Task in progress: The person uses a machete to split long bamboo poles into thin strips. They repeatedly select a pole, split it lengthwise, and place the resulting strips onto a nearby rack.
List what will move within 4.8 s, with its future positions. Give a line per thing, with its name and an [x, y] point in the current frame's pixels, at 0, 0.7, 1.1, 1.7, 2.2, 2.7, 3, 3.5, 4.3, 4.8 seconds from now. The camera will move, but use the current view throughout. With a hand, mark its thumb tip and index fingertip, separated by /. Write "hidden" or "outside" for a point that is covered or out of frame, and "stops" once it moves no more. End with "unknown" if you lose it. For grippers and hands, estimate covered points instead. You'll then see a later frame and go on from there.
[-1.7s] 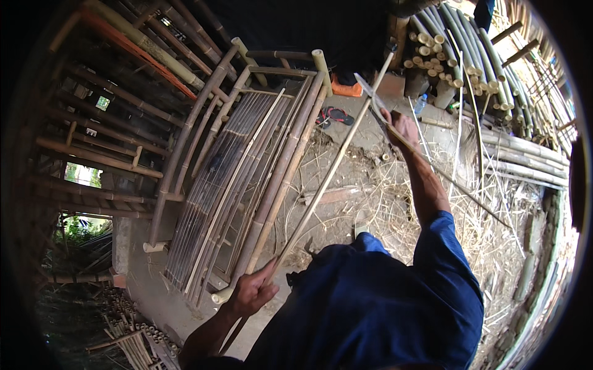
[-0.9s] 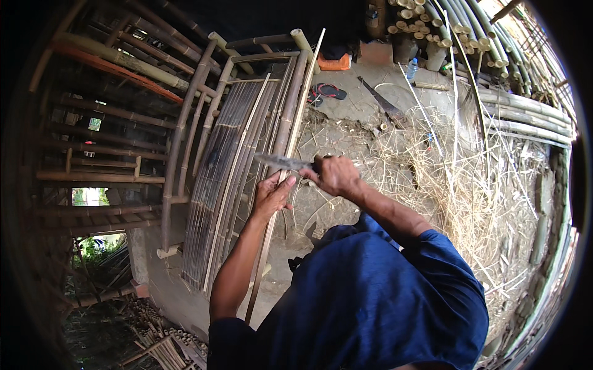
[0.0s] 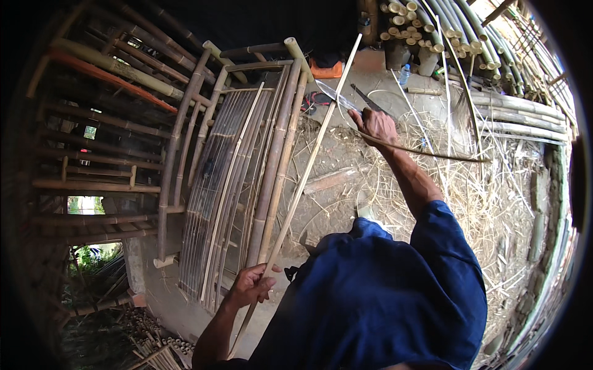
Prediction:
machete with dark handle: [345, 103] [366, 98] [415, 115] [342, 159] [277, 211] [267, 207] [302, 159] [275, 214] [336, 180] [356, 140]
long thin bamboo strip: [296, 199] [303, 193] [302, 244] [291, 286] [269, 254] [255, 245] [262, 263] [261, 266] [160, 324] [286, 231]
left hand: [272, 282]/[280, 270] [275, 247]/[275, 255] [282, 274]/[281, 279] [291, 265]/[291, 262] [271, 247]/[276, 252] [254, 252]/[257, 256] [256, 283]/[259, 288] [259, 274]/[264, 282] [118, 332]/[128, 325] [199, 323]/[202, 323]
right hand: [349, 113]/[366, 122] [369, 106]/[383, 118] [409, 102]/[407, 121] [334, 162]/[337, 173] [285, 219]/[303, 212] [272, 215]/[292, 206] [306, 160]/[326, 164] [283, 216]/[302, 204] [335, 191]/[346, 197] [348, 137]/[342, 146]

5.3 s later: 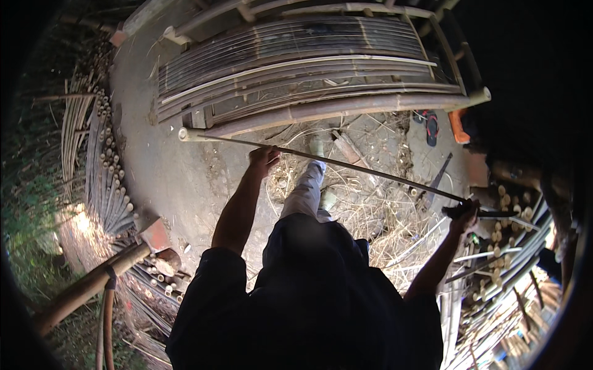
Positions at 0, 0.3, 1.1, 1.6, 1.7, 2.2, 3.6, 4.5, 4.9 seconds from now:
machete with dark handle: [482, 214] [488, 182] [464, 110] [435, 89] [430, 83] [407, 86] [436, 142] [452, 107] [323, 121]
long thin bamboo strip: [357, 168] [359, 129] [344, 84] [369, 74] [378, 75] [378, 88] [365, 100] [340, 90] [288, 96]
left hand: [271, 145]/[274, 146] [281, 118]/[283, 119] [258, 115]/[261, 117] [321, 94]/[318, 80] [334, 96]/[332, 81] [333, 89]/[323, 94] [350, 94]/[338, 93] [363, 103]/[352, 89] [290, 177]/[280, 171]
right hand: [477, 204]/[471, 204] [480, 172]/[474, 171] [459, 95]/[456, 99] [426, 84]/[426, 88] [418, 80]/[418, 84] [400, 83]/[396, 88] [430, 154]/[443, 145] [447, 122]/[451, 113] [336, 132]/[329, 119]

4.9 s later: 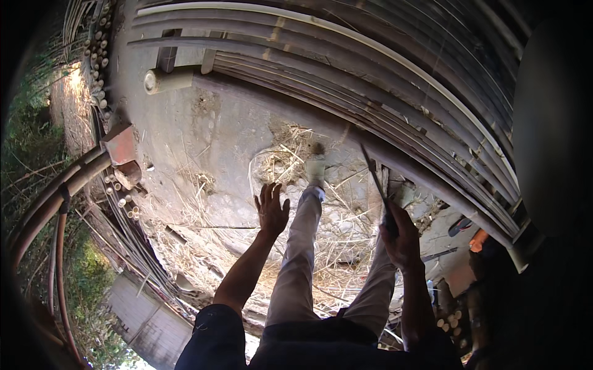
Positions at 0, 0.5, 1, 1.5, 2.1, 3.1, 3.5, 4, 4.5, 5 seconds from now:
machete with dark handle: [381, 190] [265, 69] [412, 321] [305, 317] [325, 313] outside outside outside outside outside
long pale bamboo strip: [375, 44] [375, 44] [375, 44] [370, 56] [332, 165] [345, 173] [347, 196] [370, 216] [341, 211] [354, 213]
left hand: [289, 203]/[280, 187] [268, 228]/[263, 222] [277, 42]/[268, 42] [357, 50]/[361, 35] [252, 307]/[257, 301] outside outside outside/[265, 368] outside/[253, 366] [188, 362]/[199, 354]
right hand: [384, 224]/[390, 199] [277, 87]/[272, 69] [394, 315]/[400, 318] [297, 320]/[301, 322] [313, 319]/[308, 312] outside/[286, 367] outside outside outside/[333, 364] outside

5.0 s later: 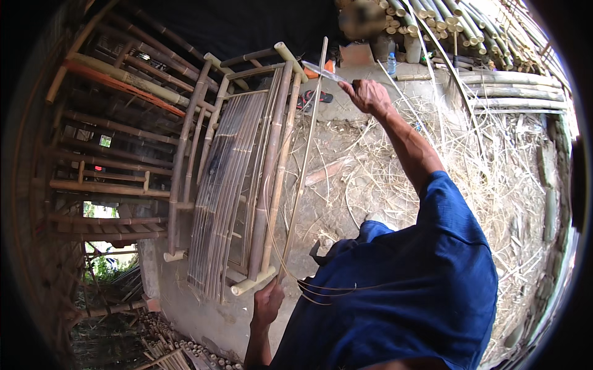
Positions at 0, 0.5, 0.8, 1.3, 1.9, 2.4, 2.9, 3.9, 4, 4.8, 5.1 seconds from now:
machete with dark handle: [332, 77] [344, 107] [293, 202] [322, 121] [355, 40] [271, 204] [286, 152] [322, 129] [308, 141] [312, 123] [320, 102]
long pale bamboo strip: [298, 192] [302, 208] [295, 195] [303, 201] [313, 197] [274, 199] [280, 201] [283, 207] [282, 207] [288, 206] [293, 209]
left hand: [280, 286]/[283, 275] [296, 249]/[295, 238] [309, 192]/[296, 180] [305, 247]/[297, 217] [291, 318]/[279, 291] [279, 193]/[279, 184] [293, 232]/[289, 210] [288, 228]/[288, 220] [290, 220]/[286, 209] [295, 241]/[282, 213] [295, 276]/[284, 244]
right hand: [340, 83]/[359, 95] [346, 106]/[362, 118] [308, 212]/[322, 205] [326, 137]/[341, 145] [363, 50]/[377, 66] [287, 213]/[304, 202] [299, 160]/[320, 161] [329, 131]/[344, 142] [321, 147]/[337, 154] [314, 146]/[329, 147] [332, 111]/[348, 116]

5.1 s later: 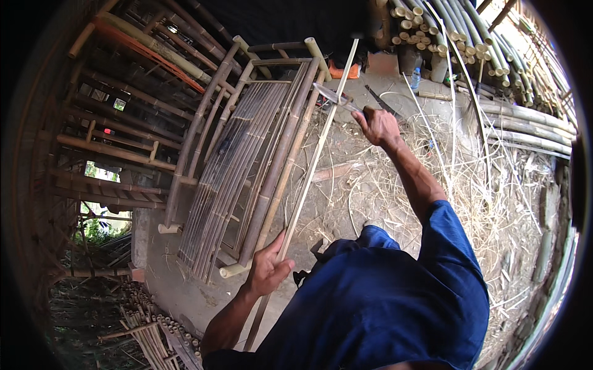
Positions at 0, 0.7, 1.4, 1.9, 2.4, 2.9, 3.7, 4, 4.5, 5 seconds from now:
machete with dark handle: [343, 102] [309, 159] [298, 179] [393, 74] [365, 157] [339, 142] [310, 169] [306, 160] [353, 120] [294, 180]
long pale bamboo strip: [301, 199] [294, 200] [297, 194] [323, 202] [151, 238] [293, 194] [295, 198] [294, 197] [320, 190] [291, 181]
left hand: [292, 265]/[286, 232] [302, 203]/[301, 193] [300, 230]/[301, 209] [287, 303]/[283, 285] [187, 233]/[181, 216] [308, 223]/[297, 204] [311, 211]/[303, 200] [304, 227]/[300, 211] [285, 268]/[293, 257] [293, 193]/[299, 184]
right hand: [353, 112]/[367, 120] [323, 164]/[341, 169] [323, 173]/[338, 165] [399, 85]/[405, 103] [352, 160]/[358, 170] [322, 148]/[322, 156] [318, 181]/[333, 183] [317, 169]/[333, 174] [339, 119]/[338, 135] [310, 179]/[328, 172]

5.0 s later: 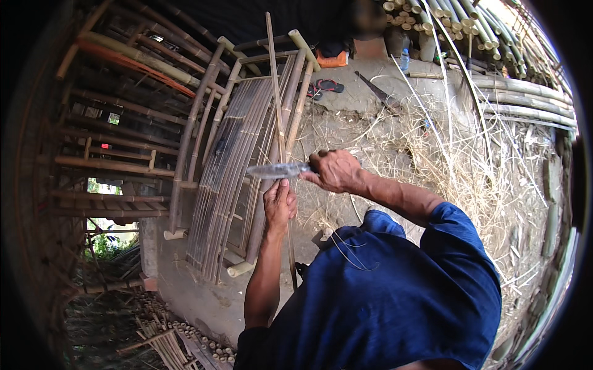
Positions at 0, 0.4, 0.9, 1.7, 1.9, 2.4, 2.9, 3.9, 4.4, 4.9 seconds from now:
machete with dark handle: [286, 170] [288, 148] [278, 134] [361, 30] [346, 80] [320, 124] [292, 198] [292, 149] [288, 160] [332, 79]
long pale bamboo strip: [284, 171] [285, 180] [268, 187] [296, 184] [292, 188] [303, 183] [287, 189] [289, 177] [285, 185] [299, 196]
left hand: [287, 182]/[293, 174] [289, 203]/[295, 195] [276, 224]/[279, 213] [273, 300]/[280, 291] [284, 249]/[296, 246] [287, 249]/[298, 249] [298, 211]/[295, 197] [289, 191]/[295, 187] [288, 209]/[294, 208] [294, 264]/[294, 249]
right hand: [302, 167]/[321, 159] [304, 161]/[321, 158] [290, 152]/[310, 147] [363, 36]/[379, 53] [334, 88]/[344, 105] [310, 134]/[314, 147] [305, 198]/[317, 186] [300, 162]/[318, 155] [299, 167]/[316, 160] [333, 77]/[349, 90]

